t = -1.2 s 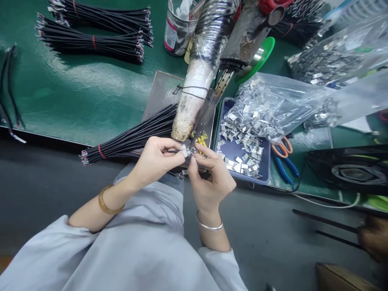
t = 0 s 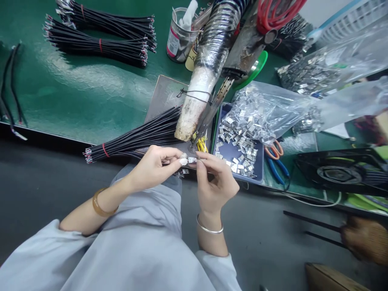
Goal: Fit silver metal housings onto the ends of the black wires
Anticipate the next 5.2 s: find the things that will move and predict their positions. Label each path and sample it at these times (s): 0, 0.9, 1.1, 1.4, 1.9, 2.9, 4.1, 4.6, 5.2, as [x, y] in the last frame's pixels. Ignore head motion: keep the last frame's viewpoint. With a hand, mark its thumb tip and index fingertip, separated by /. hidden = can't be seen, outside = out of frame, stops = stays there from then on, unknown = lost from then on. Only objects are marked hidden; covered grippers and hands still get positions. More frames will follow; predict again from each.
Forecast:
black wire: [170, 160] [170, 161] [170, 161] [171, 159] [174, 152] [176, 161] [174, 152] stops
silver metal housing: [192, 160] [189, 162] [190, 163] [191, 162] [192, 152] [195, 163] [191, 152] [191, 152] [192, 155]
thin silver solder wire: hidden hidden hidden [209, 158] [207, 153] [204, 145] hidden hidden hidden
left hand: [187, 161]/[184, 170] [189, 165]/[184, 171] [187, 166]/[184, 172] [189, 164]/[186, 169] [190, 154]/[192, 158] [188, 163]/[192, 168] [189, 154]/[189, 159] [187, 154]/[187, 158] [188, 158]/[188, 161]
right hand: [196, 162]/[196, 163] [188, 166]/[187, 168] [191, 167]/[191, 170] [205, 173]/[206, 172] [193, 159]/[193, 163] [199, 157]/[201, 161] [192, 156]/[192, 161] [191, 159]/[191, 165] [194, 158]/[194, 162]

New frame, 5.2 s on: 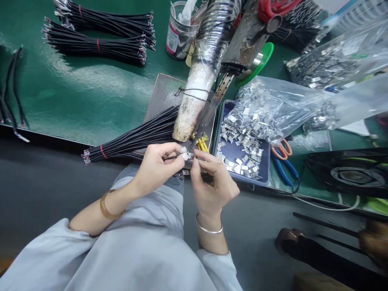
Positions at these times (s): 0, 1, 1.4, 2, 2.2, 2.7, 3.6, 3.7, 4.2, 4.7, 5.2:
black wire: [172, 156] [171, 153] [172, 154] [171, 154] [171, 154] [174, 166] hidden hidden hidden hidden hidden
silver metal housing: [190, 156] [192, 150] [192, 153] [191, 151] [190, 151] [193, 166] hidden hidden hidden hidden hidden
silver metal housing: hidden hidden hidden hidden hidden hidden hidden [244, 155] [190, 159] stops
thin silver solder wire: hidden hidden hidden hidden hidden [226, 149] [212, 139] [211, 139] [204, 134] hidden hidden
left hand: [186, 159]/[186, 163] [185, 151]/[185, 158] [183, 154]/[186, 161] [184, 151]/[185, 160] [183, 152]/[184, 161] [183, 166]/[184, 174] [182, 164]/[185, 166] [183, 166]/[187, 170] [189, 167]/[184, 168] [189, 163]/[184, 168] [186, 161]/[186, 166]
right hand: [193, 160]/[192, 164] [191, 155]/[190, 160] [190, 158]/[191, 164] [190, 155]/[189, 158] [190, 156]/[187, 159] [221, 176]/[222, 175] [237, 147]/[240, 156] [238, 151]/[241, 160] [194, 162]/[191, 165] [195, 166]/[192, 166] [199, 165]/[198, 166]

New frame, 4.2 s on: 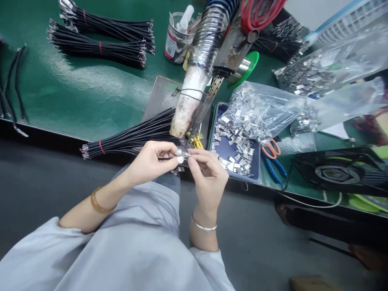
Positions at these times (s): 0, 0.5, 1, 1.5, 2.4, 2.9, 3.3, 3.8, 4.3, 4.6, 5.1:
silver metal housing: [186, 155] [188, 153] [188, 153] [190, 147] [186, 148] [188, 147] [188, 154] [184, 160] [186, 154] [188, 151] [188, 148]
left hand: [185, 161]/[180, 163] [185, 158]/[181, 164] [182, 156]/[182, 161] [182, 151]/[184, 156] [182, 151]/[185, 155] [181, 150]/[185, 155] [184, 156]/[184, 158] [181, 160]/[180, 168] [180, 157]/[179, 165] [182, 152]/[182, 159] [182, 149]/[184, 154]

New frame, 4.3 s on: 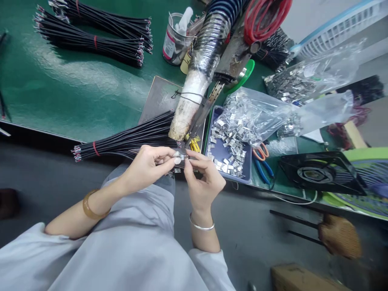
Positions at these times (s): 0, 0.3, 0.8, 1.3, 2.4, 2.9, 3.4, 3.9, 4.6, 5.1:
black wire: [164, 158] [167, 154] [168, 151] [169, 164] [164, 156] [167, 154] stops
silver metal housing: [184, 157] [187, 154] [187, 151] [187, 164] [185, 155] [187, 149] [187, 151] stops
left hand: [178, 160]/[177, 167] [180, 154]/[180, 161] [181, 152]/[183, 157] [181, 163]/[180, 169] [178, 156]/[179, 162] [180, 151]/[181, 157] [179, 153]/[181, 159] stops
right hand: [185, 160]/[185, 164] [186, 158]/[185, 163] [185, 156]/[185, 162] [191, 156]/[192, 161] [186, 160]/[186, 161] [186, 155]/[186, 158] [186, 158]/[187, 163] [185, 162]/[186, 167] [183, 156]/[182, 160] [183, 158]/[184, 163]

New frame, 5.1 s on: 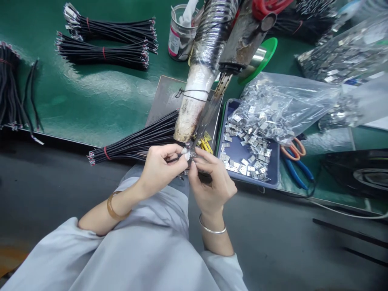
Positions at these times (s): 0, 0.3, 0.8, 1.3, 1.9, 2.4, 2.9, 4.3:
black wire: [173, 157] [176, 170] hidden hidden hidden hidden hidden hidden
silver metal housing: [192, 154] [194, 170] hidden hidden hidden hidden hidden hidden
black wire: hidden hidden [174, 143] [170, 154] [170, 158] [171, 161] [173, 164] [170, 157]
silver metal housing: hidden hidden hidden [233, 154] [192, 157] [189, 158] [190, 157] [192, 161]
thin silver solder wire: hidden [241, 151] hidden hidden [208, 131] stops
left hand: [187, 155]/[186, 163] [186, 169]/[187, 176] [175, 150]/[178, 154] [179, 160]/[182, 165] [187, 162]/[184, 167] [186, 160]/[187, 168] [186, 162]/[188, 168] [186, 164]/[183, 167]
right hand: [190, 160]/[191, 166] [234, 182]/[234, 180] [240, 139]/[245, 144] [233, 155]/[238, 159] [193, 163]/[190, 166] [191, 164]/[187, 166] [191, 162]/[188, 165] [196, 171]/[195, 172]

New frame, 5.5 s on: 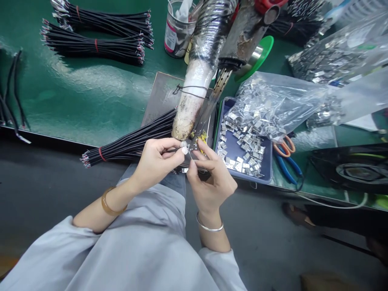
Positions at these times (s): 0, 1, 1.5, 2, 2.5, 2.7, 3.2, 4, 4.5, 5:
black wire: [171, 150] [171, 152] [172, 152] [171, 152] [173, 163] [168, 162] [170, 155] [172, 152] [167, 164] hidden
silver metal housing: [190, 148] [192, 150] [191, 152] [192, 150] [193, 160] [188, 161] [192, 156] [190, 151] [183, 168] hidden
thin silver solder wire: [190, 155] hidden hidden hidden [201, 142] hidden hidden hidden [238, 128] hidden
left hand: [185, 152]/[189, 156] [184, 154]/[189, 159] [186, 154]/[190, 160] [185, 152]/[191, 158] [184, 161]/[191, 165] [181, 162]/[182, 171] [184, 158]/[185, 165] [186, 154]/[186, 163] [178, 161]/[178, 167] [178, 152]/[181, 156]
right hand: [191, 160]/[190, 164] [191, 159]/[192, 164] [192, 157]/[192, 162] [190, 156]/[190, 160] [199, 154]/[202, 159] [196, 157]/[196, 162] [197, 163]/[198, 166] [191, 159]/[191, 164] [252, 159]/[260, 160] [238, 144]/[241, 148]

